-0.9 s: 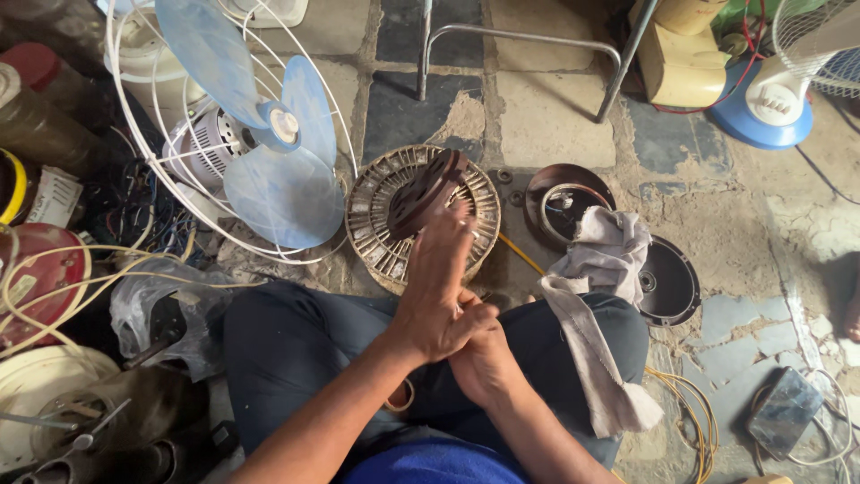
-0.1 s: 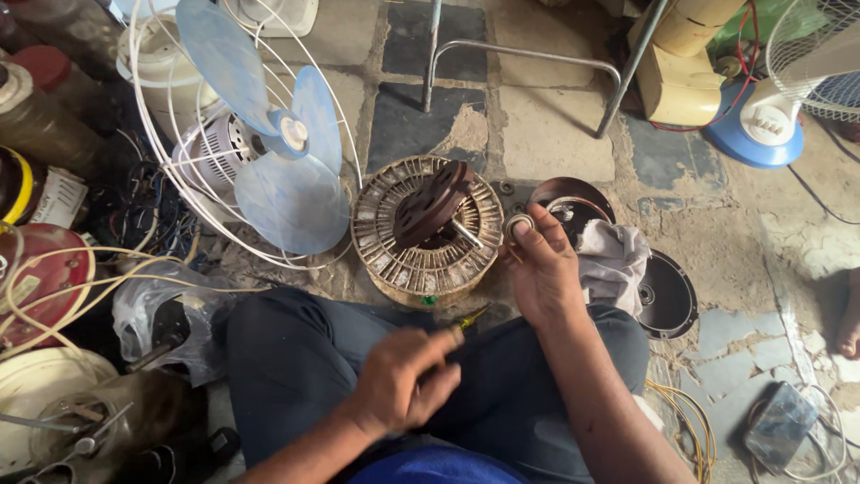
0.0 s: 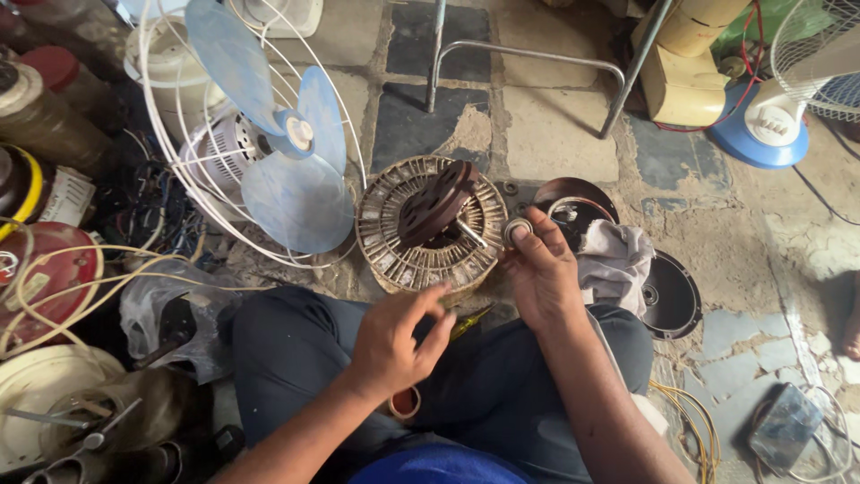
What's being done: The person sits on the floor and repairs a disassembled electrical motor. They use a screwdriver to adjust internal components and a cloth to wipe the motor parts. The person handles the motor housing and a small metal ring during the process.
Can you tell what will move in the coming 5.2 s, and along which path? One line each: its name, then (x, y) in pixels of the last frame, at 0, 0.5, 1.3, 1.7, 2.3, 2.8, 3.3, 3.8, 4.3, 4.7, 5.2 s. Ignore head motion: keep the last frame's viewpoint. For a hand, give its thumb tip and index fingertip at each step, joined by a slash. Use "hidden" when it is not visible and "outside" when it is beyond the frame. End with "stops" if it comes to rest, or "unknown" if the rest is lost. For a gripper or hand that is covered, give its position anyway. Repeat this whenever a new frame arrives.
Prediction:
small metal ring bearing: (517, 231) (497, 233) (465, 308) (460, 305) (568, 226) (562, 228) (448, 298) (452, 302) (472, 293) (455, 289) (447, 321)
left hand: (450, 323)/(447, 287) (497, 275)/(486, 240) (460, 330)/(463, 288) (455, 311)/(439, 293) (69, 201)/(93, 179) (486, 362)/(482, 348) (464, 325)/(446, 292) (464, 326)/(443, 294) (440, 303)/(428, 275) (444, 316)/(432, 284) (441, 325)/(437, 294)
right hand: (525, 235)/(531, 215) (506, 242)/(511, 220) (460, 314)/(467, 296) (487, 312)/(470, 300) (577, 222)/(563, 217) (568, 240)/(552, 219) (497, 340)/(455, 294) (499, 330)/(455, 304) (506, 320)/(467, 292) (493, 323)/(457, 293) (481, 337)/(444, 318)

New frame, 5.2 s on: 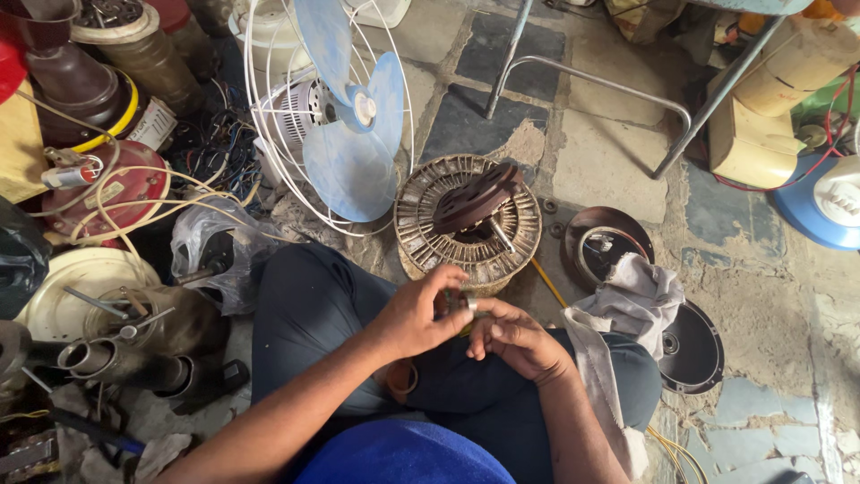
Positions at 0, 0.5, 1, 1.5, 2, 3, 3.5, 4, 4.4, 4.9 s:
small metal ring bearing: (468, 307) (507, 288) (556, 256) (547, 261) (563, 247) (562, 267) (556, 292) (552, 279) (551, 254) (557, 301)
left hand: (462, 308)/(464, 278) (461, 297)/(458, 272) (454, 306)/(458, 285) (451, 307)/(455, 288) (397, 353)/(398, 350) (405, 384)/(409, 350) (267, 390)/(245, 364) (238, 437)/(224, 428) (238, 443)/(222, 428) (236, 458)/(213, 434)
right hand: (497, 329)/(465, 305) (536, 291)/(506, 289) (595, 277)/(557, 266) (568, 273)/(543, 265) (587, 274)/(563, 252) (576, 280)/(556, 267) (582, 276)/(560, 278) (572, 276)/(553, 270) (545, 286)/(546, 258) (593, 278)/(562, 298)

